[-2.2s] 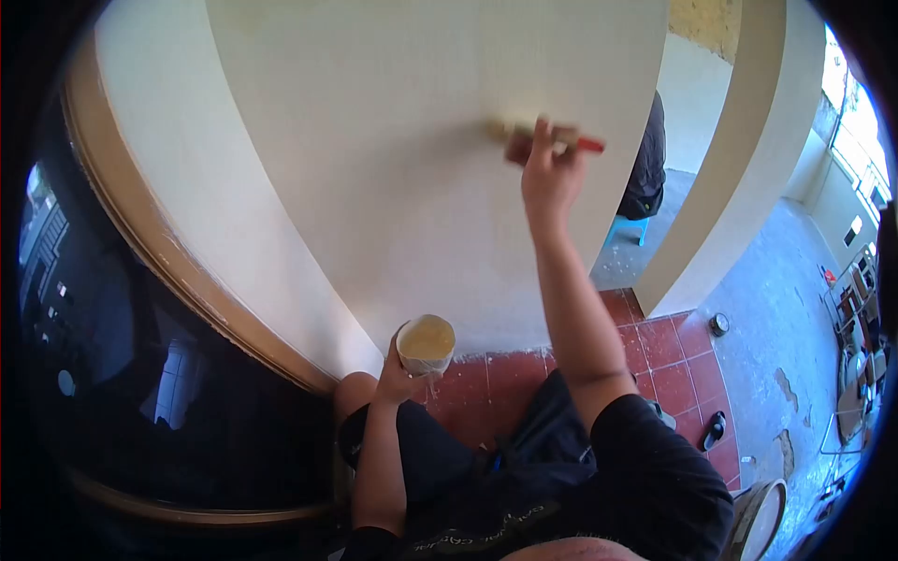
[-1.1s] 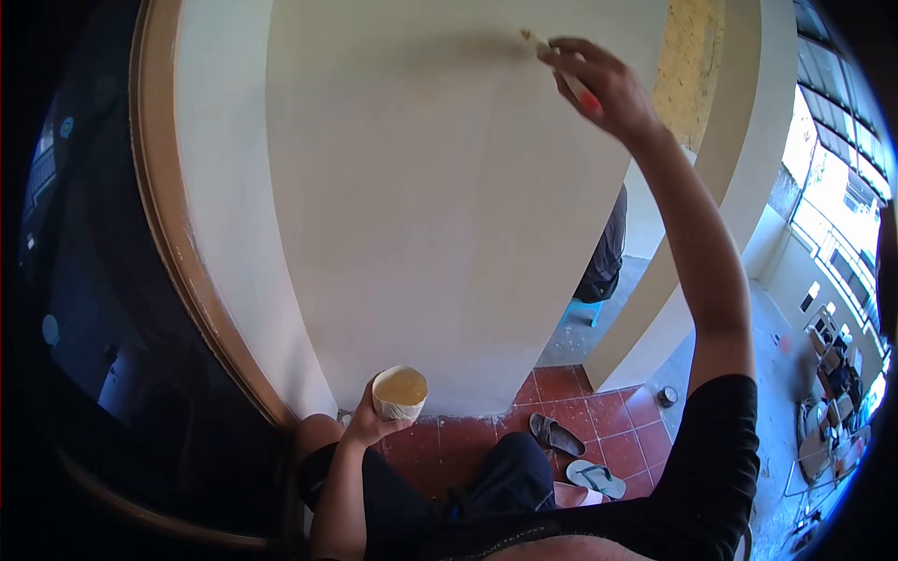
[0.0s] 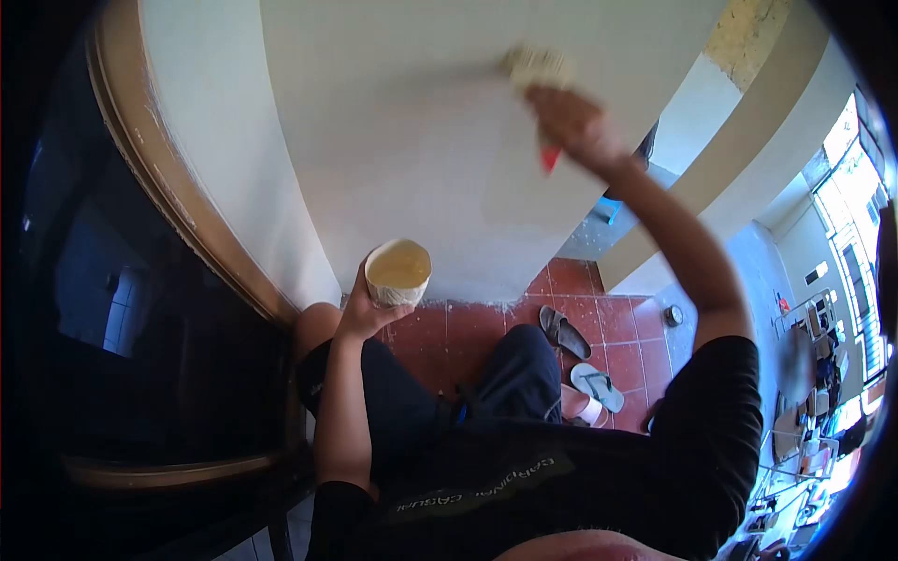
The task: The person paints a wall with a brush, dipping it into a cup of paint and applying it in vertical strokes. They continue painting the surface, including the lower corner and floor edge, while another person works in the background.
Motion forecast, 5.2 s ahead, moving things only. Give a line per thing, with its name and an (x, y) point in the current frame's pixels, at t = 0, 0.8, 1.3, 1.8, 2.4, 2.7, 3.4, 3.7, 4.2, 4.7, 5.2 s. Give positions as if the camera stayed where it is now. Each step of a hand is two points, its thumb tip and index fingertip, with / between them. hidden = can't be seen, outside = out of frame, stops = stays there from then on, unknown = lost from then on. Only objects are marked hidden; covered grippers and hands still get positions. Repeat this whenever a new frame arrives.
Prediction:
paint brush with red-tipped handle: (542, 95) (522, 148) (584, 91) (483, 259) (535, 157) (499, 256) (508, 241) (599, 81) (510, 195) outside (519, 219)
right hand: (548, 117)/(532, 100) (527, 169)/(509, 151) (556, 64)/(553, 47) (489, 266)/(477, 256) (541, 179)/(527, 157) (501, 266)/(493, 258) (512, 254)/(502, 241) (591, 88)/(586, 65) (506, 213)/(498, 201) outside (524, 226)/(515, 214)

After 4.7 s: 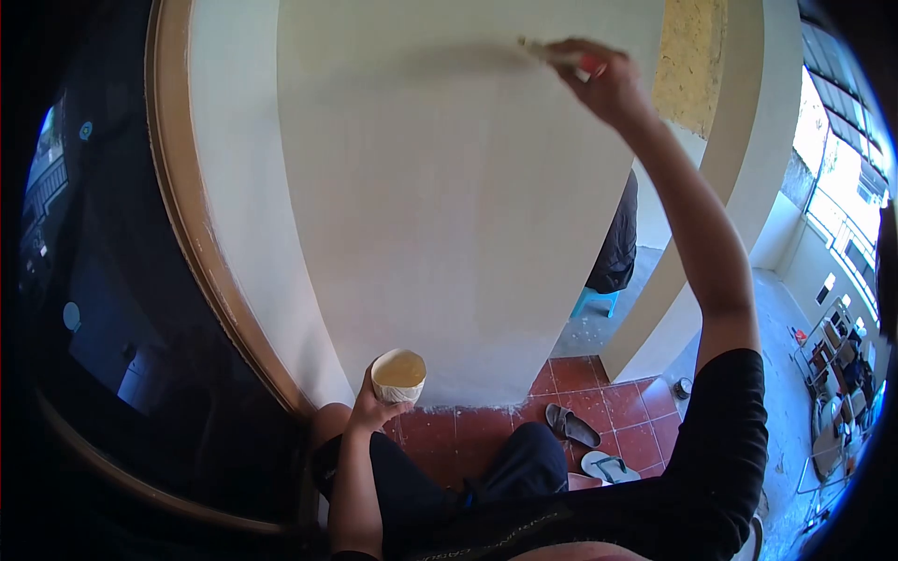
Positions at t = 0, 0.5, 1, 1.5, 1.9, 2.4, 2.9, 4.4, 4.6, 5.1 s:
paint brush with red-tipped handle: (557, 58) (500, 326) (510, 418) (510, 416) (508, 389) (495, 329) (510, 315) (517, 277) (534, 237) (512, 311)
plastic cup of cream paint: (398, 377) (395, 376) (393, 369) (387, 365) (390, 367) (373, 362) (381, 358) stops
left hand: (411, 405)/(390, 360) (412, 406)/(392, 367) (416, 389)/(381, 363) (416, 391)/(371, 356) (409, 388)/(388, 363) (392, 384)/(377, 358) stops
right hand: (556, 64)/(552, 47) (505, 331)/(496, 322) (517, 411)/(513, 411) (518, 405)/(509, 411) (514, 382)/(508, 386) (488, 329)/(496, 330) (510, 307)/(514, 311) (516, 267)/(522, 270) (527, 226)/(538, 232) (510, 304)/(517, 307)

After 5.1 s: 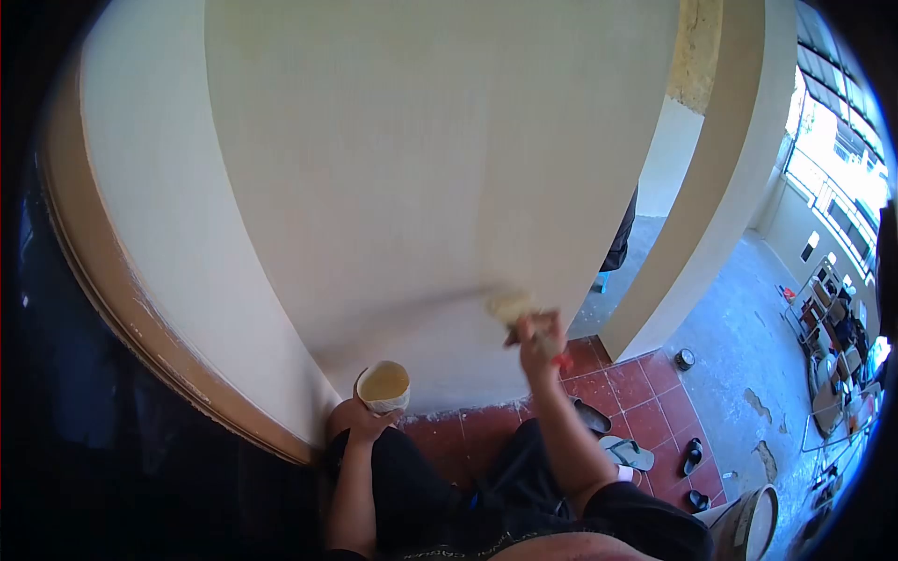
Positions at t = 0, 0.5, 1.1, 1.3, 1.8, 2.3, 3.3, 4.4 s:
paint brush with red-tipped handle: (526, 324) (563, 83) (609, 41) (552, 134) (498, 372) (534, 236) (514, 323) (529, 218)
right hand: (523, 317)/(531, 318) (551, 71)/(562, 77) (591, 31)/(600, 47) (539, 124)/(548, 119) (494, 363)/(498, 368) (520, 215)/(533, 222) (504, 316)/(510, 311) (540, 226)/(524, 213)

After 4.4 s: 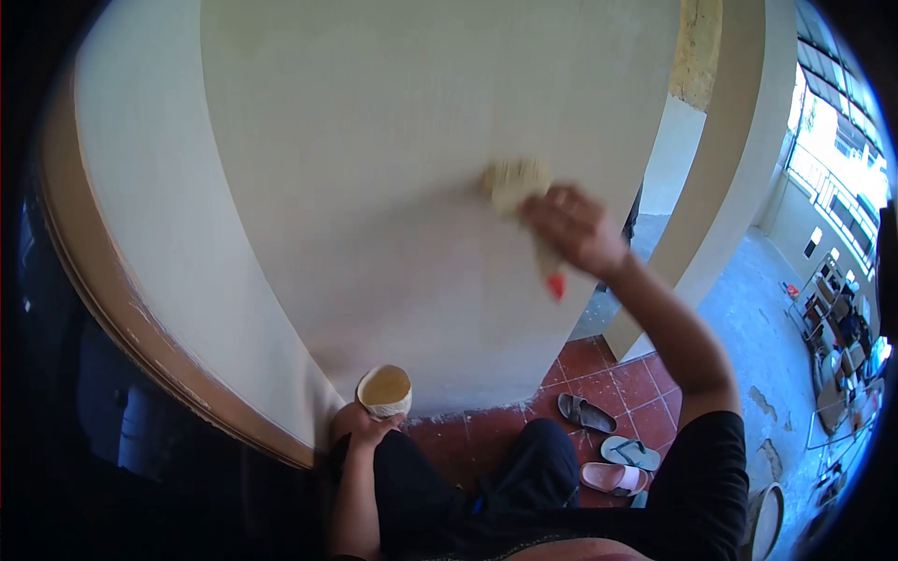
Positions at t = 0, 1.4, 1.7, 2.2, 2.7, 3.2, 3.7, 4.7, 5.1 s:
paint brush with red-tipped handle: (532, 217) (605, 38) (546, 244) (625, 116) (507, 389) (544, 327) (545, 315) (524, 225) (525, 224)
plastic cup of cream paint: (384, 391) (389, 390) (387, 391) (387, 393) (387, 402) (395, 413) (396, 418) (391, 418) (402, 419)
left hand: (401, 417)/(381, 386) (405, 416)/(375, 377) (401, 418)/(375, 382) (403, 417)/(378, 383) (407, 428)/(390, 401) (418, 437)/(398, 407) (418, 442)/(396, 411) (413, 445)/(377, 400) (420, 446)/(380, 400)
right hand: (543, 225)/(526, 212) (571, 22)/(573, 7) (554, 252)/(544, 238) (594, 117)/(597, 99) (508, 393)/(503, 386) (547, 339)/(543, 327) (548, 326)/(545, 313) (530, 246)/(517, 226) (527, 239)/(520, 216)

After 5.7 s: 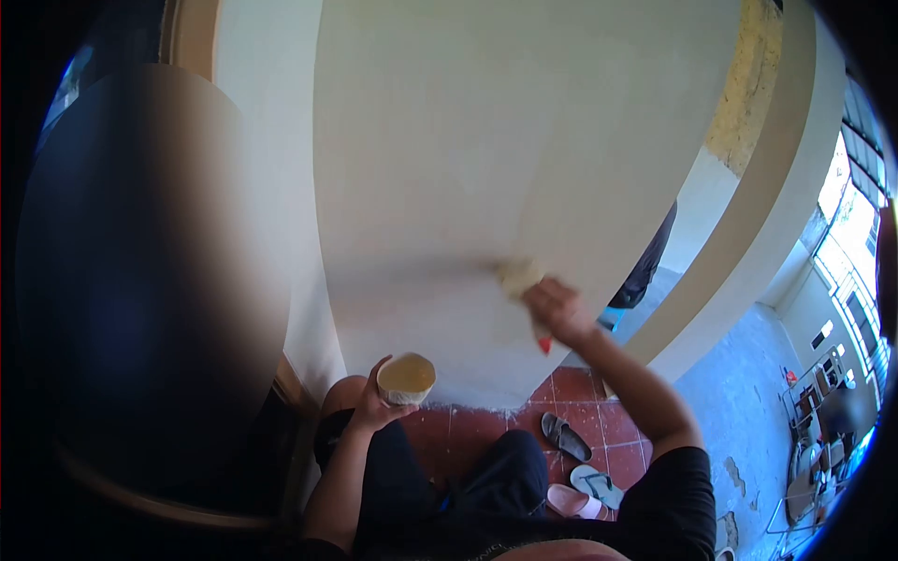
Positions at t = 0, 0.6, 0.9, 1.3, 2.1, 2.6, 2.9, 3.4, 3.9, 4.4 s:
paint brush with red-tipped handle: (530, 297) (477, 399) (473, 415) (448, 426) (671, 170) (540, 316) (559, 255) (530, 317) (450, 457) (445, 444)
plastic cup of cream paint: (406, 380) (413, 357) (391, 375) (396, 378) (412, 386) (394, 419) (424, 415) (399, 404) (386, 356) (409, 351)
left hand: (415, 409)/(392, 359) (433, 391)/(401, 345) (413, 411)/(368, 360) unknown
right hand: (537, 310)/(526, 297) (473, 403)/(481, 402) (472, 418)/(476, 416) (445, 430)/(450, 425) (670, 173)/(675, 162) (542, 328)/(536, 316) (562, 270)/(561, 256) (534, 328)/(528, 317) (444, 451)/(451, 452) (438, 446)/(444, 442)

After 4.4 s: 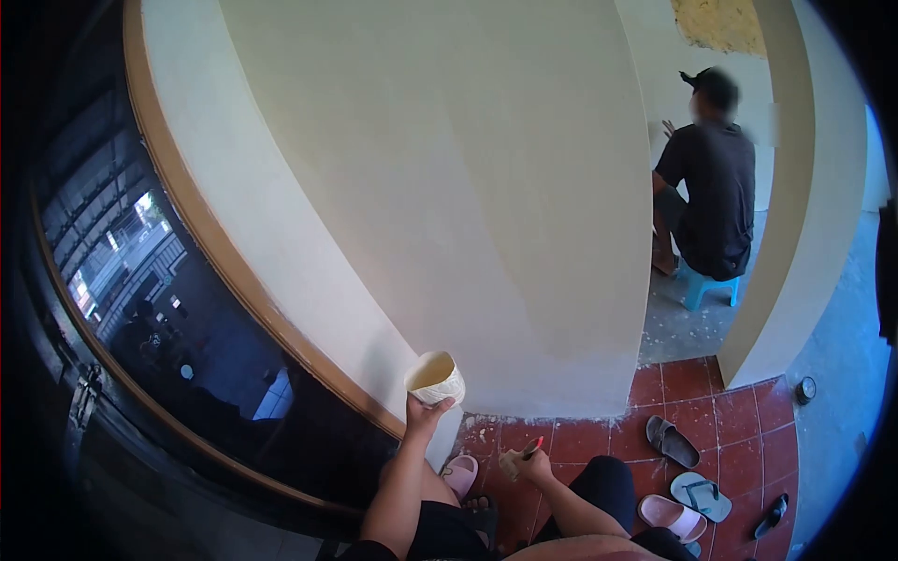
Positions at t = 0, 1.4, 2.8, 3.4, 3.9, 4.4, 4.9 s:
paint brush with red-tipped handle: (521, 457) (522, 464) (452, 400) (443, 382) (436, 406) (437, 412) (445, 413)
plastic cup of cream paint: (435, 380) (424, 401) (439, 411) (439, 400) (440, 402) (431, 402) (443, 400)
left hand: (453, 399)/(432, 370) (445, 423)/(426, 391) (447, 436)/(423, 382) (443, 425)/(427, 373) (446, 428)/(432, 377) (444, 423)/(424, 378) (451, 423)/(430, 376)
right hand: (512, 459)/(523, 455) (518, 467)/(524, 467) (458, 409)/(452, 392) (446, 391)/(437, 377) (440, 408)/(432, 400) (438, 411)/(431, 405) (452, 413)/(437, 402)

